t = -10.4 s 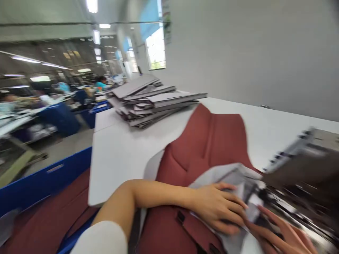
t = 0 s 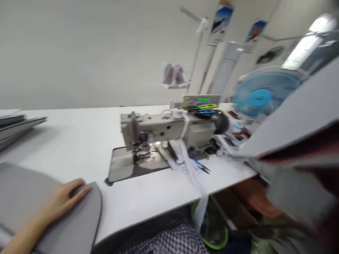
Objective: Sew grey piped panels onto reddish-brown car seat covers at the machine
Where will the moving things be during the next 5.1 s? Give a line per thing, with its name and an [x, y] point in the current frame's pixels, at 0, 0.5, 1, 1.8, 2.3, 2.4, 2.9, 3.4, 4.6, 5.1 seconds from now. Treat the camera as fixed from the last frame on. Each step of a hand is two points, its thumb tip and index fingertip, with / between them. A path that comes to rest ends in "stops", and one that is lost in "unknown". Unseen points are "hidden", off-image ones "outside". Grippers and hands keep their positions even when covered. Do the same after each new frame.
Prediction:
grey piped panel: [48, 208] hidden [48, 219] [82, 204] [90, 179] [88, 181] [91, 175] [95, 171] [96, 173] [96, 174]
reddish-brown cover piece with grey backing: hidden [100, 230] [124, 229] [120, 231] [115, 221] [115, 220] [112, 210] [115, 200] [125, 204] [129, 207]
left hand: [89, 188]/[84, 191] outside [114, 179]/[106, 178] [131, 171]/[126, 171] [130, 175]/[133, 170] [128, 178]/[133, 170] [127, 178]/[133, 169] [127, 176]/[133, 170] [132, 168]/[136, 164] [134, 167]/[137, 163]

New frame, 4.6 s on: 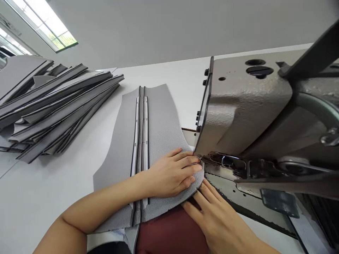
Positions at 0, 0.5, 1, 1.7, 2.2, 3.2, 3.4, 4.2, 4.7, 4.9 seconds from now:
grey piped panel: [146, 155] [145, 158] [145, 157] [149, 156] [148, 155] [148, 180] [148, 178] [150, 162] stops
reddish-brown cover piece with grey backing: [169, 234] [175, 245] [173, 248] [177, 241] [191, 252] outside outside [193, 220] [201, 203] [201, 201]
left hand: [193, 179]/[201, 170] [196, 176]/[203, 168] [197, 180]/[202, 171] [171, 191]/[193, 180] [178, 192]/[192, 180] [203, 182]/[201, 180] [192, 181]/[198, 186] [186, 170]/[201, 175] [185, 179]/[200, 190] [185, 178]/[200, 189]
right hand: [187, 216]/[177, 200] [193, 210]/[179, 195] [191, 215]/[178, 198] outside/[184, 230] [207, 241]/[192, 218] [178, 225]/[167, 211] [176, 233]/[169, 211] [178, 234]/[177, 216] [180, 241]/[179, 224] [184, 237]/[179, 222]

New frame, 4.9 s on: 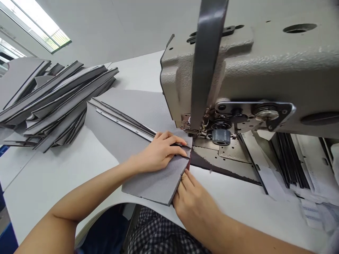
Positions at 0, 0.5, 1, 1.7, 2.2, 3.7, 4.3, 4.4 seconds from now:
grey piped panel: [142, 140] [142, 130] [142, 129] [143, 127] [143, 126] [145, 113] stops
reddish-brown cover piece with grey backing: [188, 167] [188, 162] [189, 158] [188, 178] [190, 174] [169, 66] [165, 66] [164, 67]
left hand: [174, 150]/[186, 158] [178, 138]/[189, 144] [179, 146]/[188, 146] [180, 154]/[188, 150] [179, 145]/[188, 143] [175, 146]/[184, 146] [179, 156]/[182, 158] [176, 155]/[182, 157]
right hand: [173, 194]/[170, 184] [177, 176]/[168, 165] [172, 196]/[169, 178] [204, 155]/[191, 146] [202, 147]/[192, 140] [160, 178]/[168, 156] [162, 177]/[166, 162] [174, 173]/[173, 168]

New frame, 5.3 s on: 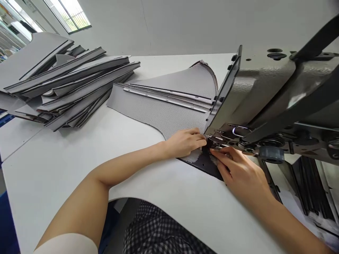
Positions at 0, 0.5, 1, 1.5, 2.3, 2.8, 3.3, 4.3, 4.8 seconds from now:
grey piped panel: [169, 102] [168, 102] [166, 106] [106, 195] hidden [97, 163] [147, 155] [149, 143] [149, 143]
reddish-brown cover piece with grey backing: [207, 69] [204, 64] [193, 57] [146, 120] [108, 188] [114, 251] [121, 225] [127, 206] [127, 206]
left hand: [195, 141]/[203, 146] [193, 145]/[202, 150] [197, 103]/[197, 92] [150, 155]/[151, 138] [146, 177]/[156, 155] [181, 149]/[177, 150] [201, 134]/[199, 133] outside outside
right hand: [222, 159]/[212, 151] [227, 158]/[217, 153] [233, 158]/[223, 154] [194, 186]/[190, 164] [168, 175]/[158, 153] [129, 220]/[121, 220] [200, 175]/[185, 158] outside unknown

